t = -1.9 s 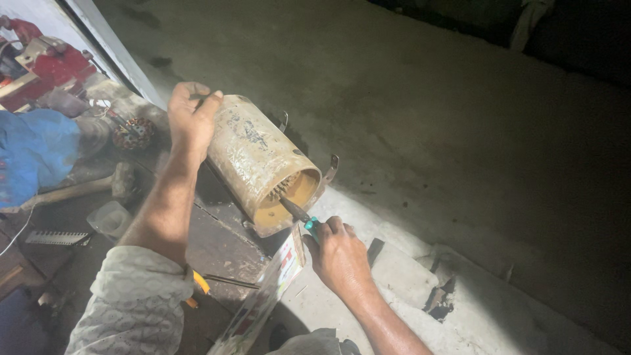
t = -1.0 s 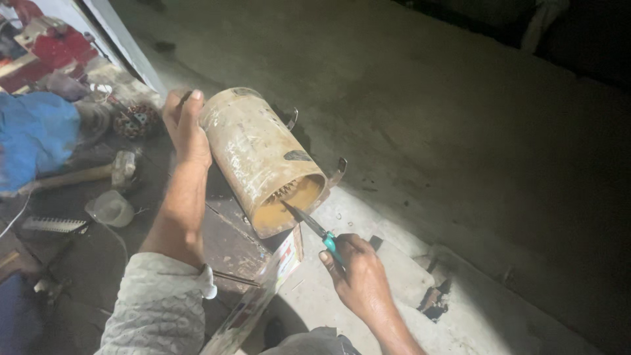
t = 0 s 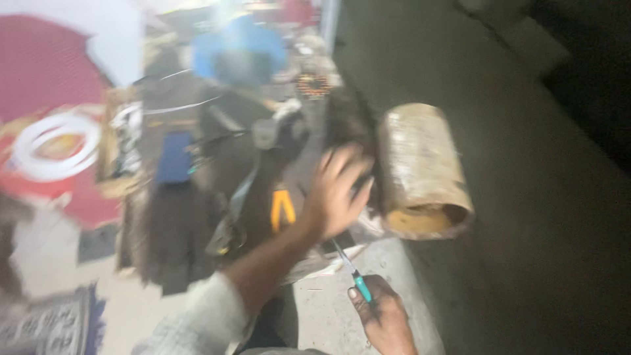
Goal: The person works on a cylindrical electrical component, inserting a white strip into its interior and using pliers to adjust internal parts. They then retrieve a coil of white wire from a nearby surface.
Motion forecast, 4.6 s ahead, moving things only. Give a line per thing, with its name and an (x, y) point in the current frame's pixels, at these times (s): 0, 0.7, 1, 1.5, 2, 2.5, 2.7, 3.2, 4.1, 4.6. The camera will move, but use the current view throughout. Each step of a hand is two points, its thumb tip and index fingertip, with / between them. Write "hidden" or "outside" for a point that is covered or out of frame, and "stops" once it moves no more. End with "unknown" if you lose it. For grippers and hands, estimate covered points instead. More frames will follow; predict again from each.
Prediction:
teal-handled needle-nose pliers: (356, 275) (301, 223) (306, 198) stops
coil of white wire: (56, 148) (56, 148) (56, 148) (56, 148) (75, 204) (19, 183) outside (8, 226) (153, 264) (258, 319)
coil of white wire: (58, 143) (58, 143) (58, 143) (58, 143) (78, 200) (30, 176) (18, 165) (51, 215) (198, 259) (290, 330)
left hand: (365, 185)/(364, 171) outside outside outside outside outside outside outside/(25, 265) (51, 275)/(94, 269) (227, 198)/(241, 185)
right hand: (354, 290)/(359, 287) (269, 227)/(281, 223) (68, 236)/(75, 223) (33, 192)/(31, 187) (69, 214)/(67, 211) outside outside outside (105, 331)/(146, 302) outside

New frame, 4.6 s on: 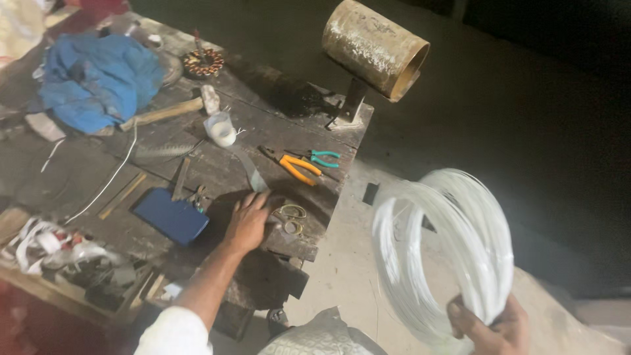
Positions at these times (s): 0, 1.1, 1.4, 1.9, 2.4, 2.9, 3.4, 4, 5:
coil of white wire: (429, 266) (502, 252) (526, 247) (501, 220) (530, 291) (497, 328) outside outside outside
coil of white wire: (461, 247) (530, 254) (570, 276) (560, 332) outside outside outside outside outside
left hand: (273, 224)/(276, 202) (499, 227)/(501, 241) (516, 252)/(512, 252) (480, 220)/(474, 220) (487, 261)/(486, 267) (472, 304)/(470, 309) (508, 347)/outside outside outside
right hand: (456, 310)/(462, 288) (491, 282)/(491, 252) (537, 301)/(520, 263) (537, 344)/(526, 337) outside outside outside outside outside

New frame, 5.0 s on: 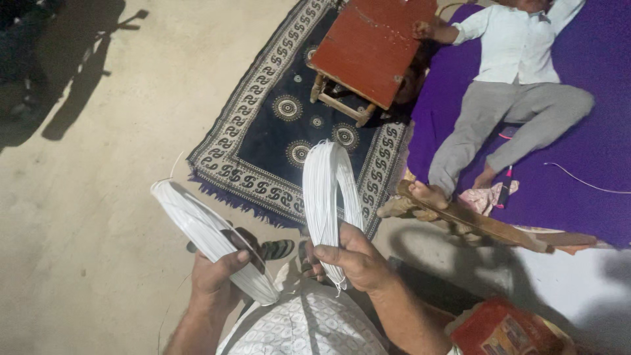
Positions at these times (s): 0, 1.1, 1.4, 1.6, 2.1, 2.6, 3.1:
coil of white wire: (214, 242) (243, 232) (245, 232) (242, 233) (241, 227) (229, 231) (297, 216)
coil of white wire: (331, 212) (294, 225) (301, 226) (304, 224) (300, 217) (299, 216) (376, 216)
left hand: (247, 255)/(246, 233) (286, 243)/(283, 227) (282, 242)/(280, 225) (280, 243)/(278, 224) (275, 242)/(274, 224) (264, 244)/(262, 232) (312, 230)/(314, 218)
right hand: (321, 249)/(308, 235) (301, 260)/(297, 256) (301, 262)/(294, 247) (301, 264)/(295, 244) (301, 260)/(293, 242) (292, 265)/(290, 244) (365, 247)/(359, 232)

